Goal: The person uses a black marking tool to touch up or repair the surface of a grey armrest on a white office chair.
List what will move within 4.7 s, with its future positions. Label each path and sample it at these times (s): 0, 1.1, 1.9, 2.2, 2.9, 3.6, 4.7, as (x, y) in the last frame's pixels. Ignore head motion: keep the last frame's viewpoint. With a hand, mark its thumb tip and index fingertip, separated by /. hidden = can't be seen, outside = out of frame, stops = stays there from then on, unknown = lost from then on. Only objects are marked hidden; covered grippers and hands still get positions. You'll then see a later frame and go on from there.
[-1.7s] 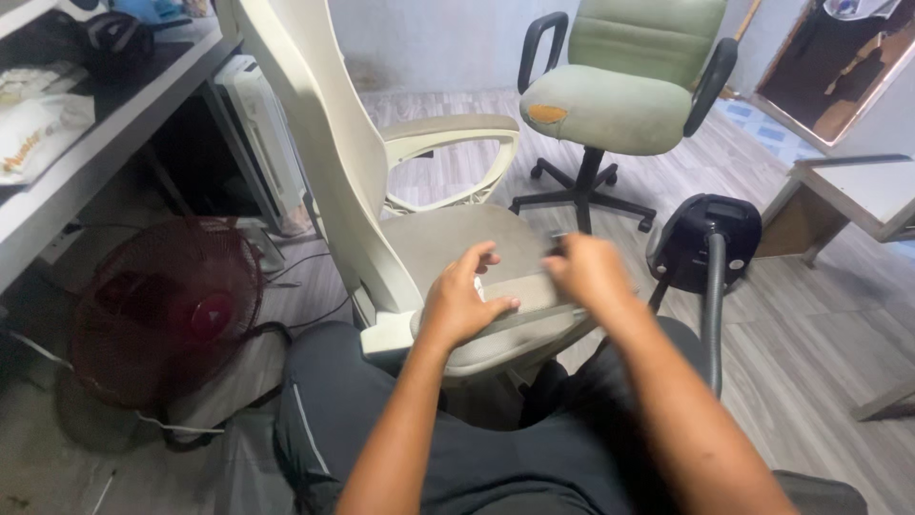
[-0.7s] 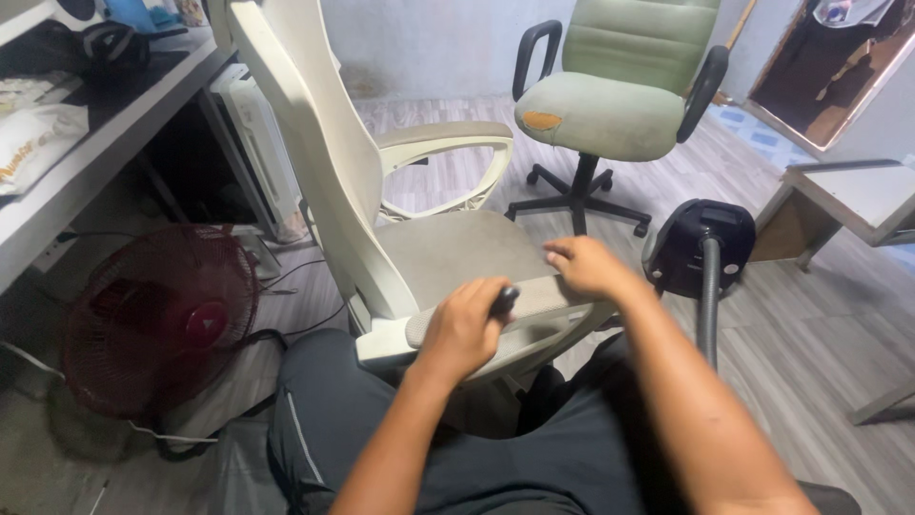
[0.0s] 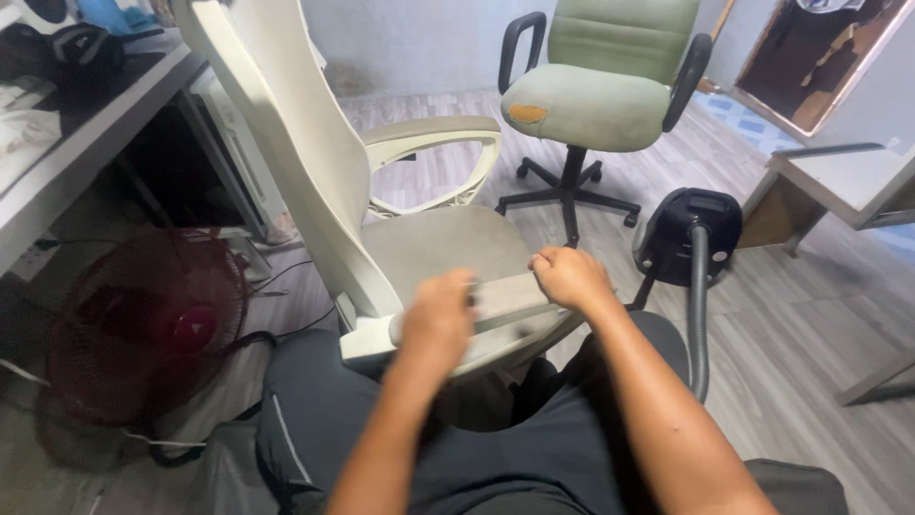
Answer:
small black hand tool: (470, 295) (374, 308) (423, 306) (394, 338) (354, 321) (353, 326) (363, 309)
left hand: (471, 305)/(469, 276) (387, 314)/(374, 290) (433, 319)/(418, 296) (409, 340)/(392, 325) (370, 329)/(353, 308) (371, 335)/(353, 313) (382, 319)/(361, 299)

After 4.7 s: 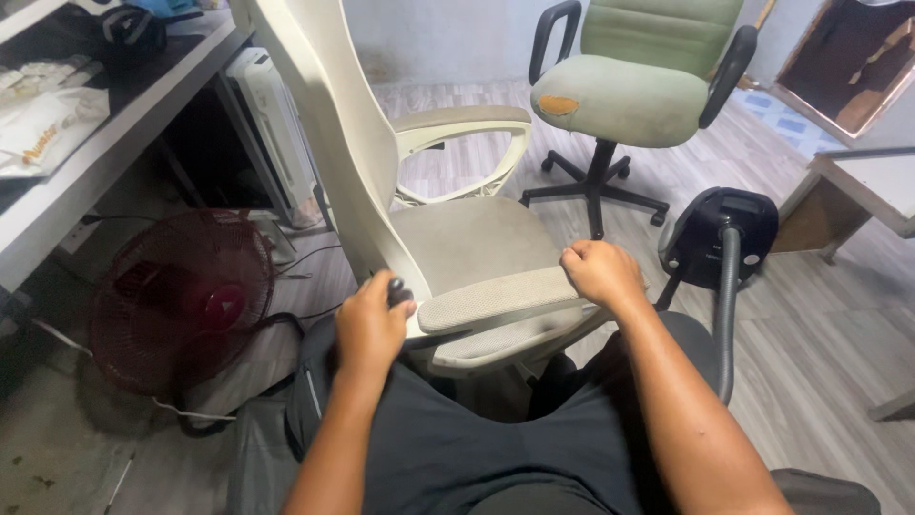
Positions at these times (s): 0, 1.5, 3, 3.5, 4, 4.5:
small black hand tool: (396, 292) (378, 329) (395, 321) (398, 317) (362, 298) (377, 307)
left hand: (414, 302)/(395, 282) (399, 340)/(376, 322) (415, 326)/(390, 310) (409, 320)/(396, 306) (374, 307)/(359, 289) (389, 314)/(379, 295)

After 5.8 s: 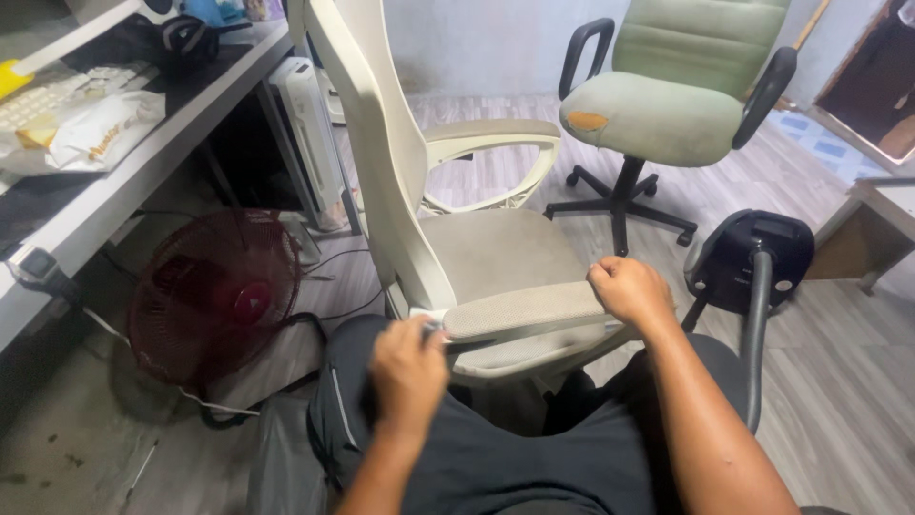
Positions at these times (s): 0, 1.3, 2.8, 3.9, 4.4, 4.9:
small black hand tool: (430, 329) (550, 311) (605, 248) (639, 263) (642, 272) (611, 295)
white office chair with grey armrests: (443, 233) (443, 233) (443, 233) (454, 225) (477, 234) (476, 233)
left hand: (441, 334)/(430, 322) (484, 301)/(492, 295) (458, 296)/(466, 288) (568, 287)/(571, 283) (586, 298)/(591, 292) (587, 296)/(592, 290)
right hand: (595, 270)/(596, 281) (551, 319)/(556, 295) (586, 247)/(607, 235) (624, 263)/(641, 258) (624, 274)/(637, 268) (614, 300)/(622, 286)

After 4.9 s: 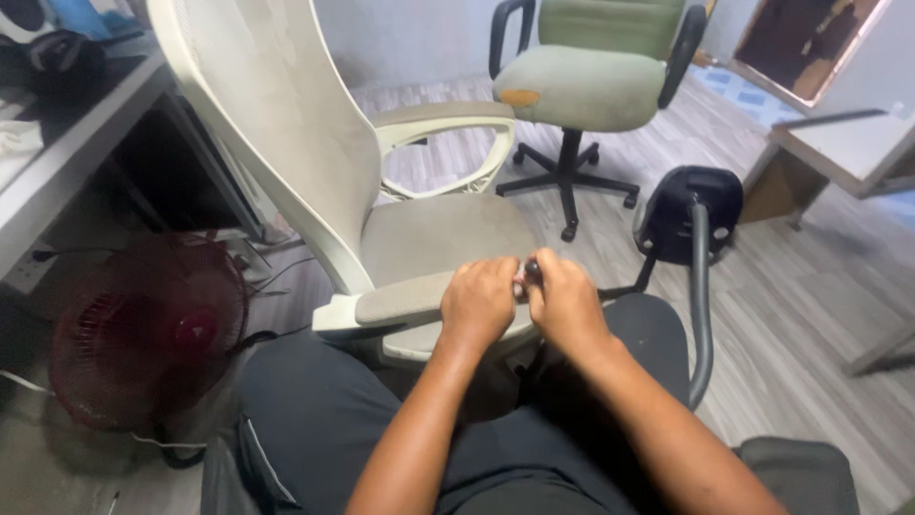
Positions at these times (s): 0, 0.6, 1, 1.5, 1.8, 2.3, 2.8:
small black hand tool: (532, 270) (538, 262) (494, 273) (514, 262) (484, 301) (461, 306) (425, 295)
white office chair with grey armrests: (389, 227) (382, 219) (391, 219) (390, 210) (404, 210) stops
left hand: (508, 275)/(512, 268) (406, 278)/(420, 266) (468, 293)/(474, 266) (478, 285)/(484, 252) (472, 271)/(483, 247) (423, 337)/(443, 303) (451, 297)/(430, 287)
right hand: (535, 275)/(541, 260) (530, 262)/(537, 255) (488, 272)/(501, 263) (501, 266)/(513, 254) (475, 307)/(481, 297) (452, 324)/(457, 307) (491, 226)/(499, 221)

